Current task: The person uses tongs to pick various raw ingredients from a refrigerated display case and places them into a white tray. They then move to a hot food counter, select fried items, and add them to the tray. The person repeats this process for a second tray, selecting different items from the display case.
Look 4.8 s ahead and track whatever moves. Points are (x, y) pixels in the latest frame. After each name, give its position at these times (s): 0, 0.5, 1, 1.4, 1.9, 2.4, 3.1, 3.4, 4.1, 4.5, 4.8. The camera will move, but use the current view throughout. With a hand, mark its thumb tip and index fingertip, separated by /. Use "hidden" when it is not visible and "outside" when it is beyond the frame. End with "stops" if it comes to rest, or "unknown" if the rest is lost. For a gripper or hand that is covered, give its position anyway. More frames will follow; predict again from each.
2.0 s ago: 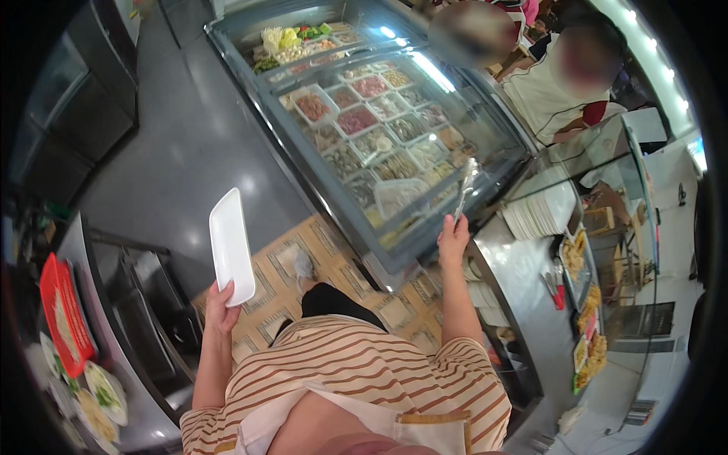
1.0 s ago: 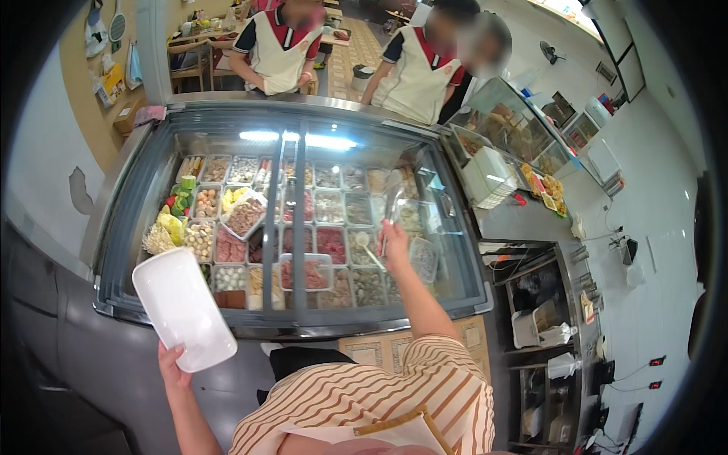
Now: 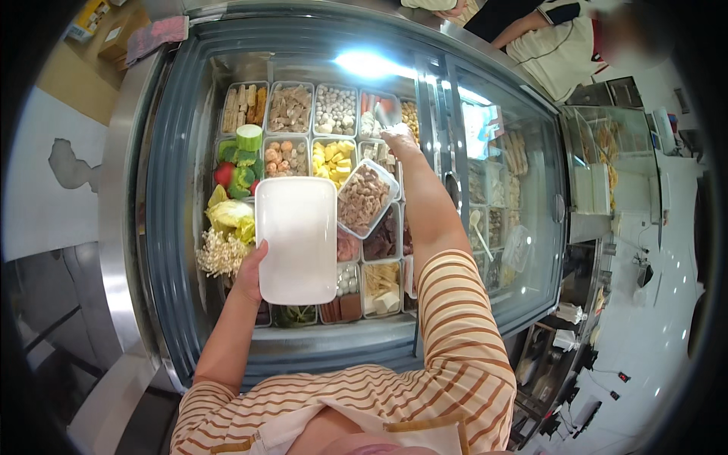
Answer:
white rectangular tray: (296, 240) (304, 234) (302, 220) (317, 248) (282, 295) (261, 339) (212, 363) (215, 358) stops
metal tongs: (388, 122) (380, 112) (359, 143) (344, 225) (380, 285) (375, 296) (335, 276) (299, 270) (287, 260) (287, 259) (292, 253)
orange and white crab sticks: (374, 113) (374, 110) (321, 124) (315, 206) (270, 252) (237, 301) (181, 336) (185, 331) stops
bunch of enoki mushrooms: (230, 255) (230, 255) (230, 255) (230, 255) (230, 255) (230, 255) (230, 255) (230, 255) (230, 255) (243, 247) (254, 246)
left hand: (263, 241)/(286, 235) (278, 236)/(291, 230) (287, 230)/(290, 213) (303, 261)/(306, 237) (254, 298)/(274, 280) (215, 339)/(248, 319) (175, 371)/(199, 348) (178, 367)/(202, 344) (184, 366)/(204, 347) stops
right hand: (381, 132)/(388, 141) (381, 119)/(384, 121) (382, 170)/(389, 143) (379, 245)/(386, 211) (385, 317)/(395, 298) (378, 321)/(395, 304) (354, 296)/(357, 276) (310, 281)/(312, 262) (307, 276)/(311, 261) (307, 276)/(313, 263) (312, 273)/(322, 269)

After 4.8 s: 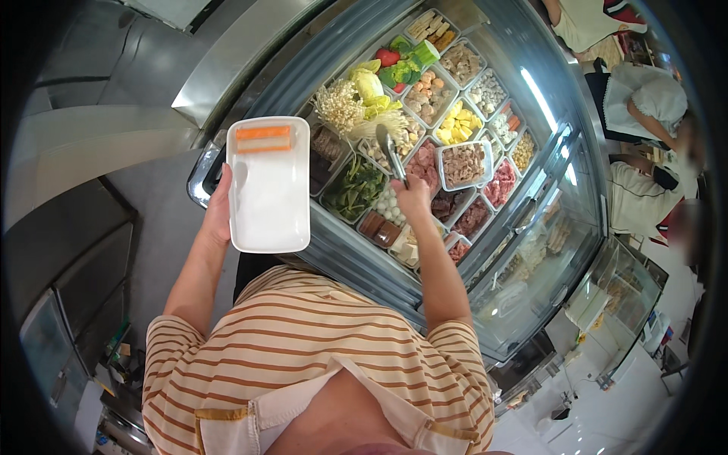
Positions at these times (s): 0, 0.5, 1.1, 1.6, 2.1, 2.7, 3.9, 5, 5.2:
white rectangular tray: (268, 184) (338, 169) (266, 174) (253, 186) (257, 186) (257, 189) (329, 197) (480, 289) (495, 296)
metal tongs: (391, 156) (393, 199) (417, 199) (371, 163) (370, 146) (381, 160) (421, 270) (523, 316) (535, 295)
orange and white crab sticks: (263, 138) (339, 116) (258, 119) (243, 133) (250, 133) (248, 138) (349, 151) (510, 272) (521, 278)
bunch of enoki mushrooms: (377, 125) (363, 147) (277, 136) (259, 150) (262, 151) (264, 155) (352, 167) (493, 259) (500, 263)
left hand: (226, 165)/(261, 164) (296, 143)/(329, 145) (219, 157)/(261, 151) (206, 172)/(245, 162) (211, 170)/(250, 163) (211, 175)/(251, 169) (304, 163)/(337, 172) (495, 280)/(492, 276) (509, 290)/(504, 283)
right hand: (395, 183)/(403, 186) (400, 235)/(393, 230) (417, 230)/(427, 226) (372, 188)/(384, 177) (370, 165)/(379, 165) (377, 182)/(388, 185) (404, 294)/(417, 296) (511, 321)/(510, 322) (533, 298)/(535, 299)

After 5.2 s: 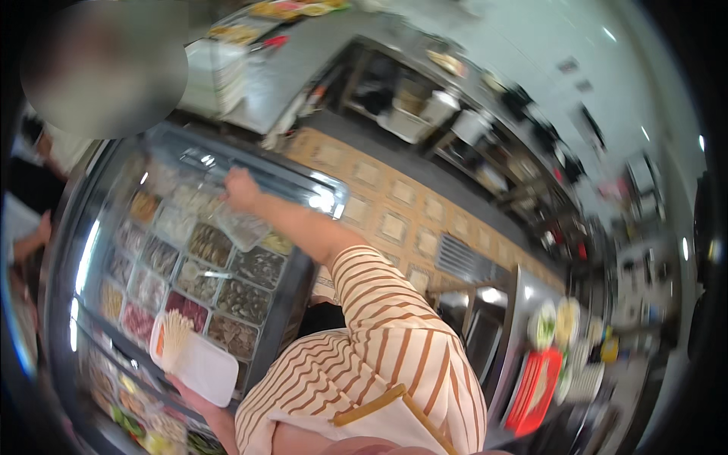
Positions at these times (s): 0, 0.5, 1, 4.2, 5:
white rectangular tray: (195, 359) (221, 373) (221, 380) (216, 355) (236, 367)
metal tongs: (218, 197) (193, 172) (187, 172) (240, 214) (250, 257)
orange and white crab sticks: (160, 339) (184, 373) (187, 381) (175, 346) (202, 367)
bunch of enoki mushrooms: (175, 338) (196, 364) (198, 371) (190, 339) (213, 358)
sliding glass lid with gray frame: (199, 250) (173, 257) (173, 256) (143, 406) (143, 406)
left hand: (170, 374)/(179, 351) (203, 402)/(197, 370) (207, 408)/(200, 377) (192, 384)/(196, 352) (219, 395)/(215, 365)
right hand: (223, 200)/(228, 187) (212, 178)/(213, 167) (207, 174)/(212, 165) (267, 220)/(267, 200) (264, 263)/(258, 243)

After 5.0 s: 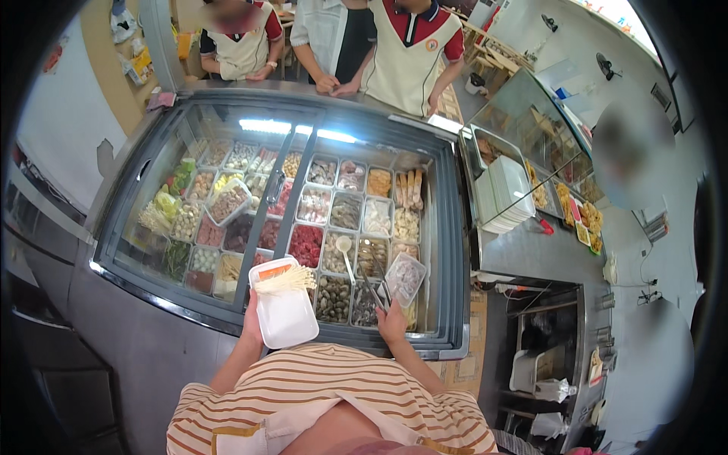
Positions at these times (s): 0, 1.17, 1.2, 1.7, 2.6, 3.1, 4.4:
metal tongs: (379, 295) (361, 286) (365, 285) (369, 286) (375, 292) stops

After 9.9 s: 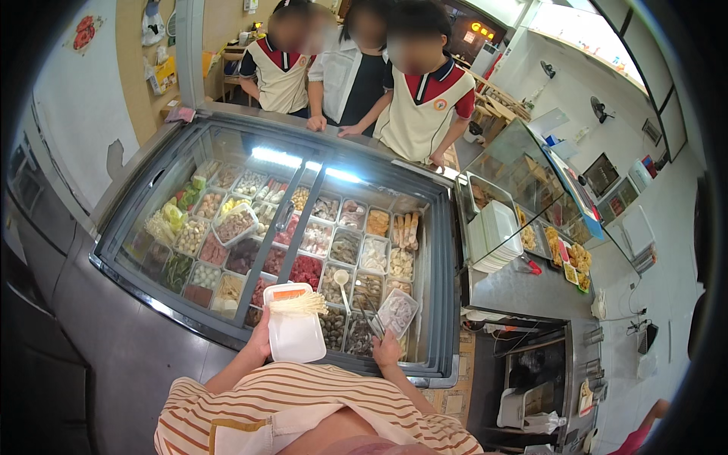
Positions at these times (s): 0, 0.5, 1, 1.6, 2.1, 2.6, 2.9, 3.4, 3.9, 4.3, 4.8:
metal tongs: (375, 325) (374, 325) (374, 323) (374, 324) (375, 328) (371, 325) (373, 326) (373, 326) (373, 327) (372, 327) (377, 296)
right hand: (373, 338)/(385, 331) (373, 338)/(384, 332) (374, 338)/(385, 332) (373, 338)/(384, 333) (372, 338)/(384, 331) (372, 338)/(384, 332) (372, 338)/(384, 332) (371, 339)/(384, 330) (371, 339)/(383, 332) (370, 339)/(382, 331) (376, 307)/(386, 297)

